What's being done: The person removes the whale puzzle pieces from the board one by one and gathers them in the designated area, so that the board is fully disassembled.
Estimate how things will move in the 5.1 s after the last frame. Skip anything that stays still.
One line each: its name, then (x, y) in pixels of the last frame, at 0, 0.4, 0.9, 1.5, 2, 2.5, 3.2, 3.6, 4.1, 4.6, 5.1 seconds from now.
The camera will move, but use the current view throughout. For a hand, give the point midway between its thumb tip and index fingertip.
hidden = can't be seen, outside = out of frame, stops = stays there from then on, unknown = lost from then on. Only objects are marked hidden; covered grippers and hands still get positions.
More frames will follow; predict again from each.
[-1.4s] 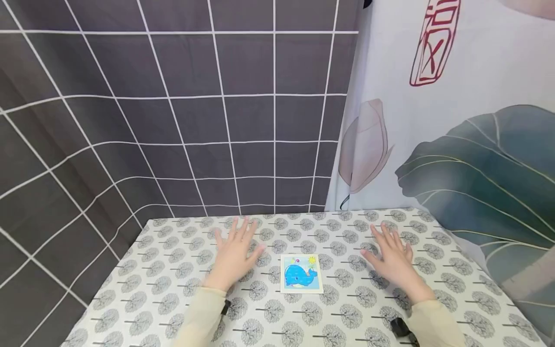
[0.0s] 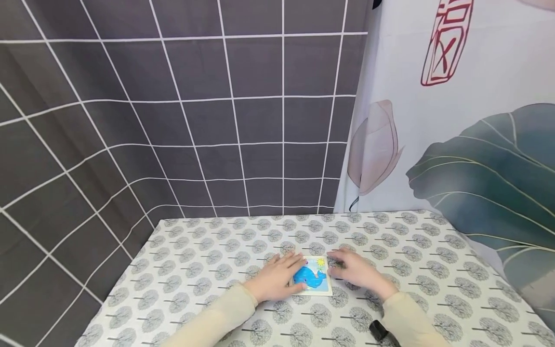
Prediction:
puzzle piece with yellow sun: (321, 262) (321, 262) (321, 262) (322, 261) (321, 259) (319, 256) (328, 250) (357, 240) (389, 234) (398, 240) (399, 241)
right hand: (331, 264) (328, 267) (325, 267) (326, 265) (326, 264) (325, 259) (335, 249) (364, 239) (397, 233) (407, 238) (407, 242)

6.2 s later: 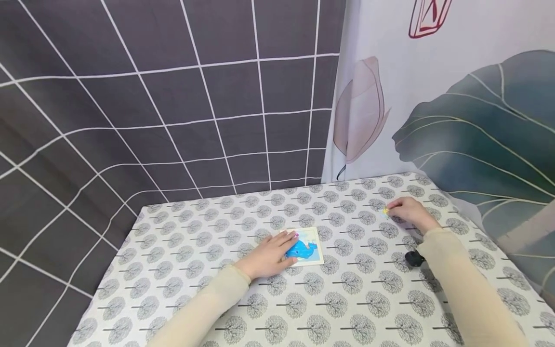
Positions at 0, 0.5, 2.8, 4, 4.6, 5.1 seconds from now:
right hand: (393, 211) (393, 210) (317, 227) (308, 240) stops

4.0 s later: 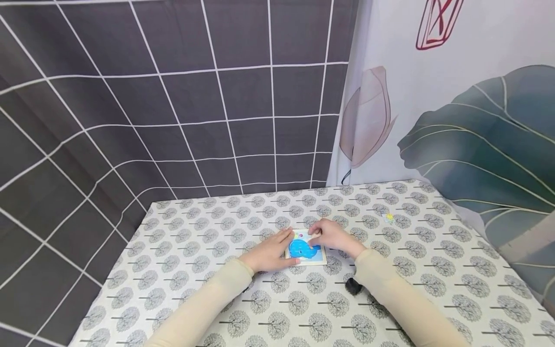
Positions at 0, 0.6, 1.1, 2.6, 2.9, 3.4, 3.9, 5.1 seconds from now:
puzzle piece with water spout: (304, 236) (303, 236) (303, 235) (302, 234) (303, 230) (325, 221) (352, 219) (369, 218)
right hand: (312, 241) (312, 240) (312, 240) (312, 235) (314, 229) (335, 219) (363, 215) (381, 215)

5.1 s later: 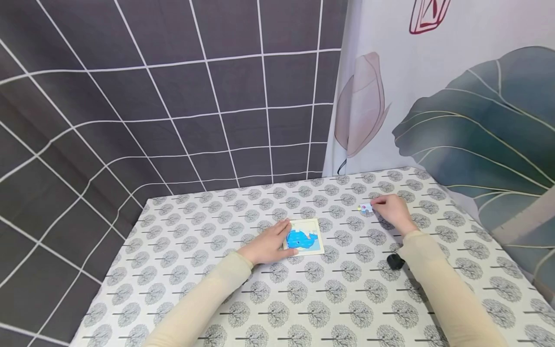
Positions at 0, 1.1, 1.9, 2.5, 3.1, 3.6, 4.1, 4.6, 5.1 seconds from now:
right hand: (376, 204) (376, 207) (374, 205) (334, 209) (309, 223) (304, 226) (300, 229) stops

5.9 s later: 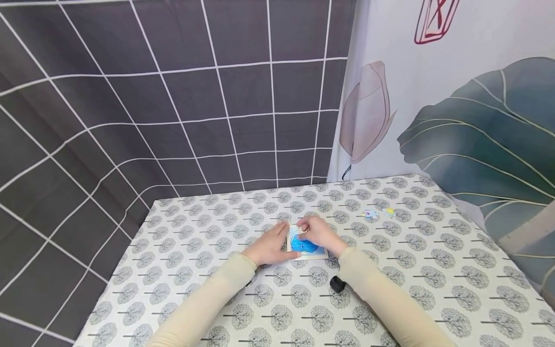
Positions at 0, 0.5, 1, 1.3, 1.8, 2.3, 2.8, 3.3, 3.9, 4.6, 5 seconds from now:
light blue corner puzzle piece: (295, 231) (295, 230) (295, 230) (295, 229) (306, 222) (328, 215) (343, 213) (351, 214) stops
right hand: (301, 234) (301, 233) (301, 232) (301, 228) (313, 218) (335, 212) (351, 210) (359, 211) (359, 211) (368, 205) (368, 203)

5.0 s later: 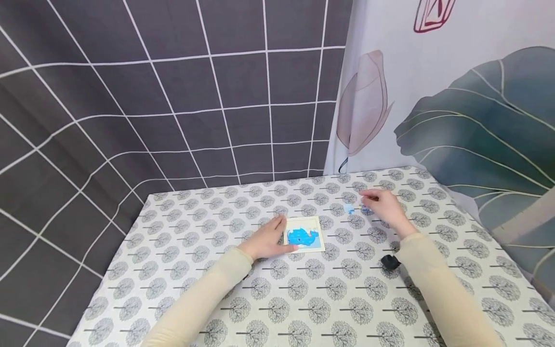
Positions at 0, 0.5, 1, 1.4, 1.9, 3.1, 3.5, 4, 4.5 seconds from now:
right hand: (365, 197) (339, 214) (326, 230) (322, 234) stops

